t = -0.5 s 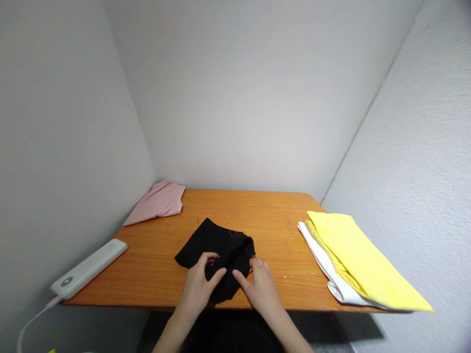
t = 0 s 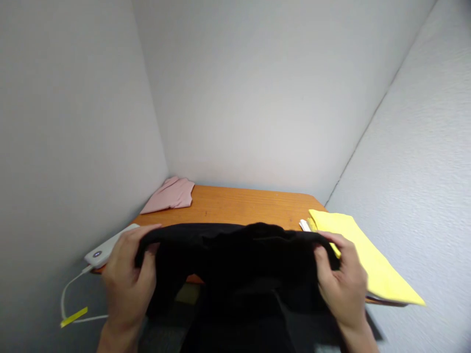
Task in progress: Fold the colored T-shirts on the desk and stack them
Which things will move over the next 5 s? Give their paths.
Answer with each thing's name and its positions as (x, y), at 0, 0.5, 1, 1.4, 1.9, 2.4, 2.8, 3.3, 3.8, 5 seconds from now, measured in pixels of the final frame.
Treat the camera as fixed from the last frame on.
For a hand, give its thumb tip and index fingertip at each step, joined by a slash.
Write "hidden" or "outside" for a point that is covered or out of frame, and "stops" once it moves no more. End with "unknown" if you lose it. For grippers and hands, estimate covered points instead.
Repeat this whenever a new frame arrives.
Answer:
black printed T-shirt: (239, 270) (260, 271) (246, 244) (246, 245) (246, 243) (243, 241) (246, 245) (232, 247) (226, 253) (231, 246)
left hand: (156, 245)/(156, 232) (174, 199)/(165, 185) (227, 216)/(227, 209) (233, 218)/(230, 211) (242, 214)/(241, 206) (306, 298)/(299, 266) (296, 282)/(295, 278) (228, 272)/(229, 271) (204, 289)/(204, 290) (205, 214)/(198, 217)
right hand: (319, 250)/(319, 238) (349, 219)/(353, 201) (261, 225)/(265, 215) (255, 221)/(260, 214) (246, 215)/(246, 207) (277, 208)/(280, 209) (287, 211)/(287, 211) (237, 192)/(237, 186) (219, 208)/(224, 205) (214, 233)/(220, 220)

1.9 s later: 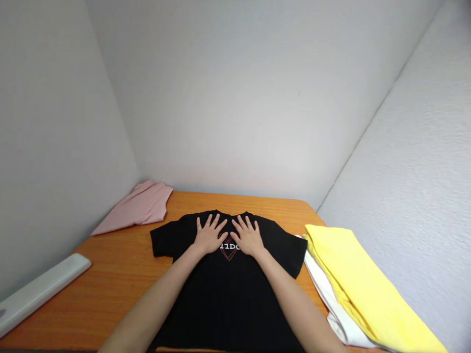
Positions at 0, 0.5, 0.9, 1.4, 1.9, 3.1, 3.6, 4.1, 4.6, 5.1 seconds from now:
black printed T-shirt: (230, 275) (226, 272) (231, 280) (213, 294) (208, 298) (212, 281) (216, 280) (214, 290) stops
left hand: (227, 232)/(227, 220) outside/(297, 313) (296, 350)/(295, 342) (197, 350)/(199, 347) outside (181, 234)/(171, 238) (203, 219)/(198, 224) (214, 261)/(222, 247) (197, 262)/(199, 266) (195, 269)/(200, 266)
right hand: (231, 233)/(233, 221) (269, 221)/(272, 222) (280, 227)/(281, 227) (221, 205)/(220, 197) (198, 226)/(205, 220) (188, 264)/(198, 243) (167, 308)/(183, 266) (210, 256)/(204, 256) (211, 236)/(198, 228) (212, 240)/(201, 227)

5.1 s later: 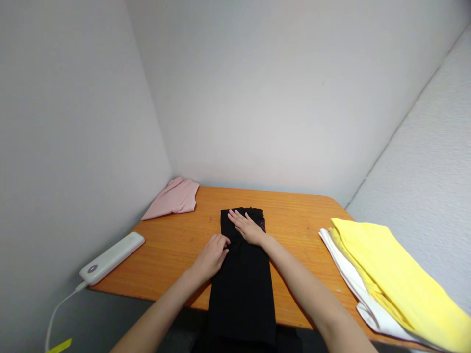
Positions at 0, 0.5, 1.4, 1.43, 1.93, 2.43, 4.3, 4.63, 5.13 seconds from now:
black printed T-shirt: (242, 270) (242, 269) (243, 275) (243, 276) (244, 270) (284, 258) (404, 275) stops
pink T-shirt: (174, 199) (174, 199) (174, 199) (174, 199) (174, 199) (174, 199) (194, 222) (214, 250) (202, 259)
left hand: (226, 249)/(230, 247) (226, 248)/(231, 251) (204, 307)/(228, 302) (205, 310)/(226, 306) (227, 247)/(217, 251) (285, 240)/(272, 235) (201, 253)/(203, 253) (191, 282)/(194, 274) (237, 255)/(237, 247)
right hand: (238, 228)/(227, 216) (235, 241)/(238, 239) (288, 331)/(262, 311) (288, 333)/(263, 315) (269, 260)/(278, 269) (326, 253)/(328, 256) (301, 244)/(299, 237) (255, 242)/(253, 243) (243, 261)/(248, 259)

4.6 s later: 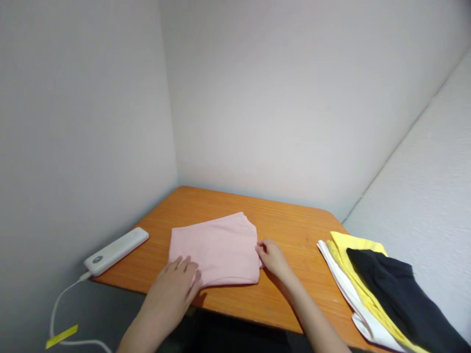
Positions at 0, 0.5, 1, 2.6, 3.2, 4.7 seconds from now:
pink T-shirt: (216, 252) (204, 260) (220, 265) (245, 254) (243, 246) (246, 256)
left hand: (198, 278)/(200, 272) (244, 256)/(243, 249) (194, 303)/(197, 271) (210, 195)/(203, 179) (220, 209)/(215, 202) (232, 231)/(229, 221)
right hand: (257, 247)/(256, 248) (246, 264)/(251, 263) (268, 271)/(259, 265) (284, 205)/(292, 188) (276, 217)/(282, 212) (272, 249)/(278, 236)

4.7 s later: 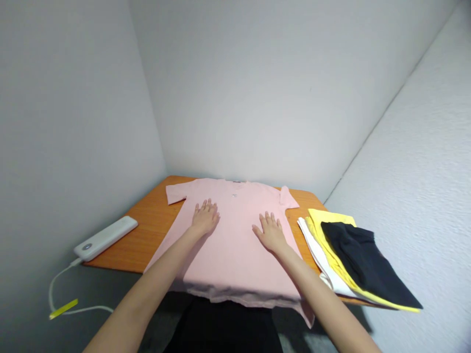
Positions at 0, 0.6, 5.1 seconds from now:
pink T-shirt: (234, 235) (234, 238) (219, 237)
left hand: (218, 214)/(216, 205) (204, 246)/(198, 231) unknown
right hand: (255, 227)/(262, 215) (263, 254)/(271, 238) (195, 175)/(198, 174)

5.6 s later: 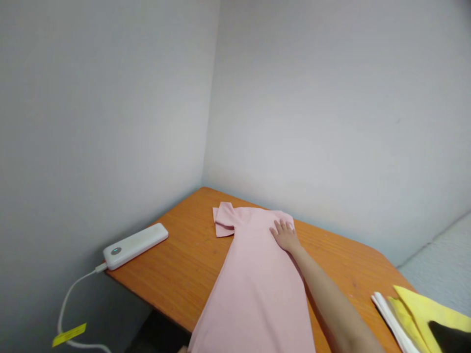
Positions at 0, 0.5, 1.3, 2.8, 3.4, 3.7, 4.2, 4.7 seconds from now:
pink T-shirt: (258, 279) (267, 275) (269, 265) (292, 254) (271, 259) (268, 260) (267, 264) (270, 294)
right hand: (273, 230)/(277, 222) (271, 228)/(276, 218) (255, 231)/(260, 222) (245, 272)/(238, 260) (266, 231)/(273, 223) (267, 230)/(274, 222) (268, 230)/(274, 221) (288, 264)/(295, 248)

